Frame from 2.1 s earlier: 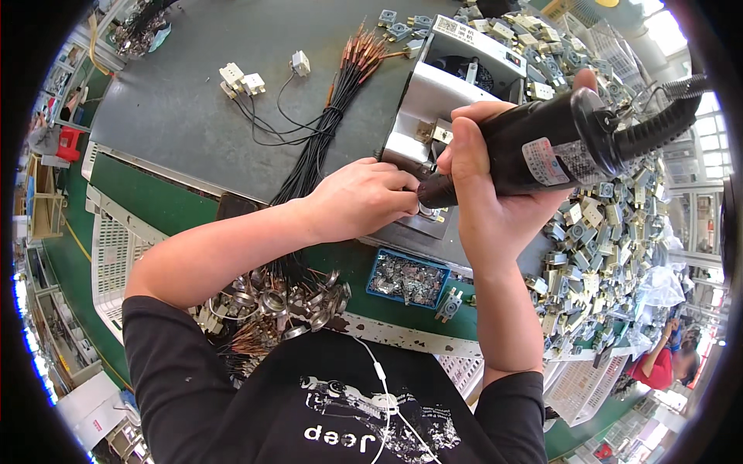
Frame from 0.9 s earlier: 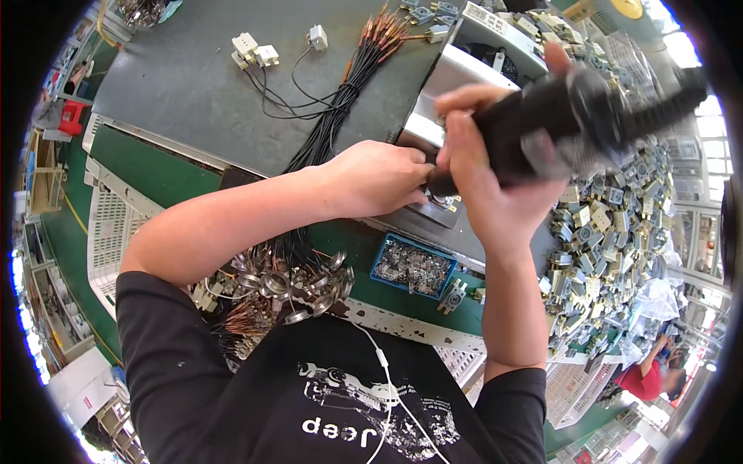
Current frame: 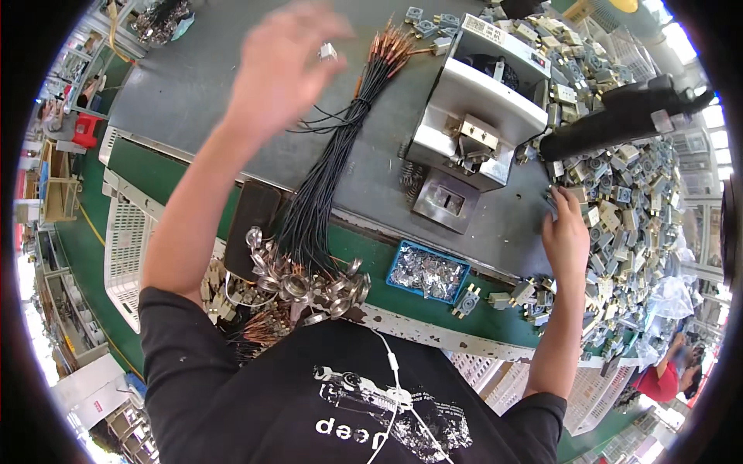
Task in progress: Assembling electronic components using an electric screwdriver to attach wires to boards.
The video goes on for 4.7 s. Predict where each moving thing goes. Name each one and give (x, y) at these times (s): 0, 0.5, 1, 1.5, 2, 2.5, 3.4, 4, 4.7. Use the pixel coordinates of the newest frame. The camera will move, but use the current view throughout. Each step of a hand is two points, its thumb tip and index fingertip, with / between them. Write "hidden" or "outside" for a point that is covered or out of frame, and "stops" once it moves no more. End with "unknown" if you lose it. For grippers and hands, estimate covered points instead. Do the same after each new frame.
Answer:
white thermostat with attached wire: (358, 113) (296, 63) stops
grey and white thermostat body: (550, 203) (545, 205) (455, 203) stops
black wire with round metal capsule: hidden hidden hidden hidden hidden (409, 225) (468, 231) (475, 240) (475, 248)
left hand: (343, 72)/(337, 46) (364, 171)/(364, 157) (360, 129)/(368, 117) (323, 161)/(332, 156) (305, 166)/(312, 164) (312, 196)/(319, 195) (425, 195)/(431, 185) (438, 203)/(440, 188) (441, 206)/(449, 198)
right hand: (555, 212)/(555, 190) (542, 212)/(552, 201) (476, 233)/(464, 207) (467, 215)/(456, 196) (331, 256)/(340, 248) (396, 235)/(395, 217) (447, 228)/(462, 209) (450, 238)/(462, 202) (457, 260)/(473, 228)

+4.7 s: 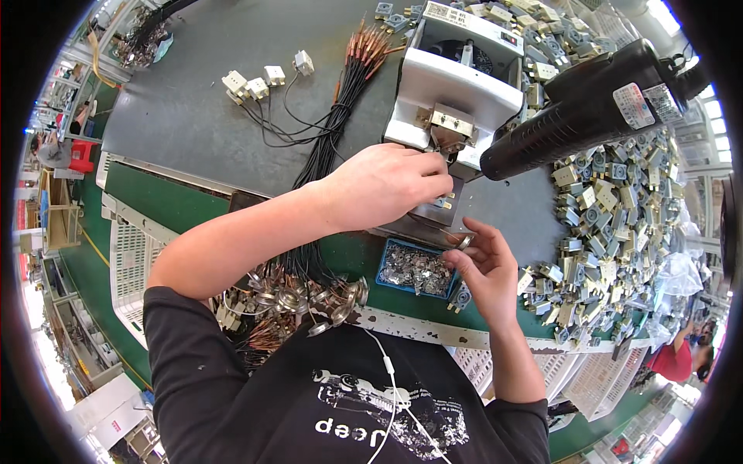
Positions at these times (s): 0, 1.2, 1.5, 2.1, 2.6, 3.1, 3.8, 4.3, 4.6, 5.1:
black electric screwdriver: (586, 116) (586, 116) (586, 116) (586, 116) (586, 116) (586, 116) (600, 171) (573, 118) (545, 88) (566, 127)
black wire with round metal capsule: (464, 241) (453, 217) (465, 213) (445, 219) (429, 230) (443, 197) stops
left hand: (424, 201)/(431, 192) (409, 218)/(403, 206) (418, 231)/(416, 219) (406, 222)/(395, 210) (401, 234)/(403, 215) (420, 214)/(441, 188) (418, 201)/(425, 183) (421, 205)/(433, 184) stops
right hand: (448, 255)/(462, 220) (460, 218)/(446, 191) (476, 216)/(467, 193) (439, 232)/(440, 198) (441, 242)/(441, 206) (474, 225)/(489, 190) (611, 106)/(648, 54) (543, 64)/(650, 55) (501, 47)/(601, 9) (499, 82)/(547, 45)

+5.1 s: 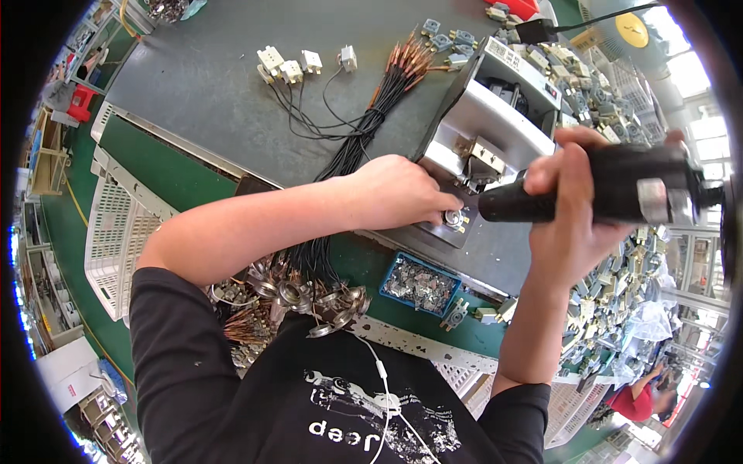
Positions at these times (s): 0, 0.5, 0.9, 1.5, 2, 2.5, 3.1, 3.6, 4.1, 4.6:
black electric screwdriver: (594, 188) (574, 200) (569, 203) (558, 195) (599, 242) (597, 195) (585, 185) (596, 208) (576, 194) (548, 158)
left hand: (433, 225)/(449, 209) (433, 224)/(448, 206) (434, 223)/(438, 206) (432, 223)/(443, 206) (407, 284)/(405, 281) (411, 288)/(413, 282) (417, 290)/(425, 285) (431, 216)/(430, 207) (425, 223)/(429, 214) (425, 219)/(429, 214)
right hand: (557, 141)/(597, 118) (545, 165)/(636, 148) (531, 169)/(624, 150) (516, 166)/(622, 136) (628, 210)/(665, 174) (602, 152)/(679, 172) (566, 127)/(652, 145) (580, 161)/(671, 157) (534, 152)/(645, 147) (486, 140)/(587, 99)

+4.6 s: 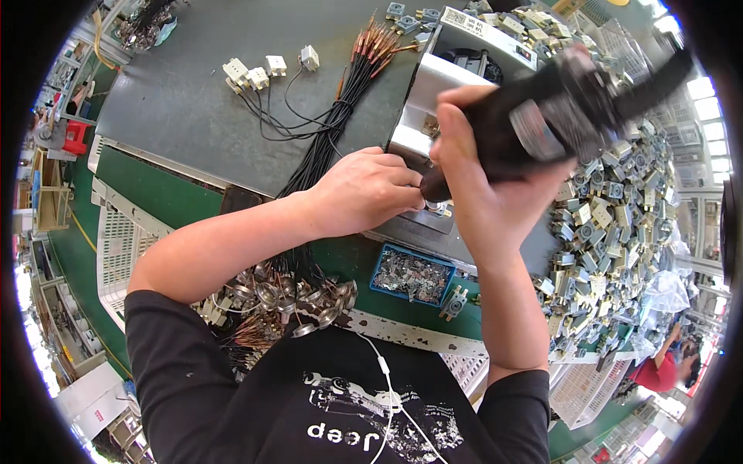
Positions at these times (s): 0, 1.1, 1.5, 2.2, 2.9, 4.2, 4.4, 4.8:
black electric screwdriver: (525, 125) (608, 182) (581, 126) stops
grey and white thermostat body: (437, 206) (441, 205) (429, 220) (244, 74) stops
black wire with round metal capsule: (435, 204) (440, 205) (425, 222) hidden hidden hidden hidden hidden
grey and white thermostat body: hidden hidden hidden (520, 237) (440, 215) (425, 202) stops
left hand: (410, 208)/(414, 202) (421, 218)/(434, 195) (407, 220)/(430, 207) (374, 158)/(379, 140) (368, 196)/(376, 186) (356, 174)/(372, 159) (342, 165)/(359, 148) (286, 238)/(304, 234)
right hand: (447, 114)/(561, 53) (582, 132)/(659, 97) (618, 156)/(660, 154) (521, 245)/(537, 228) (450, 235)/(441, 205) (375, 226)/(378, 214) (320, 266)/(328, 253) (357, 260)/(362, 246)

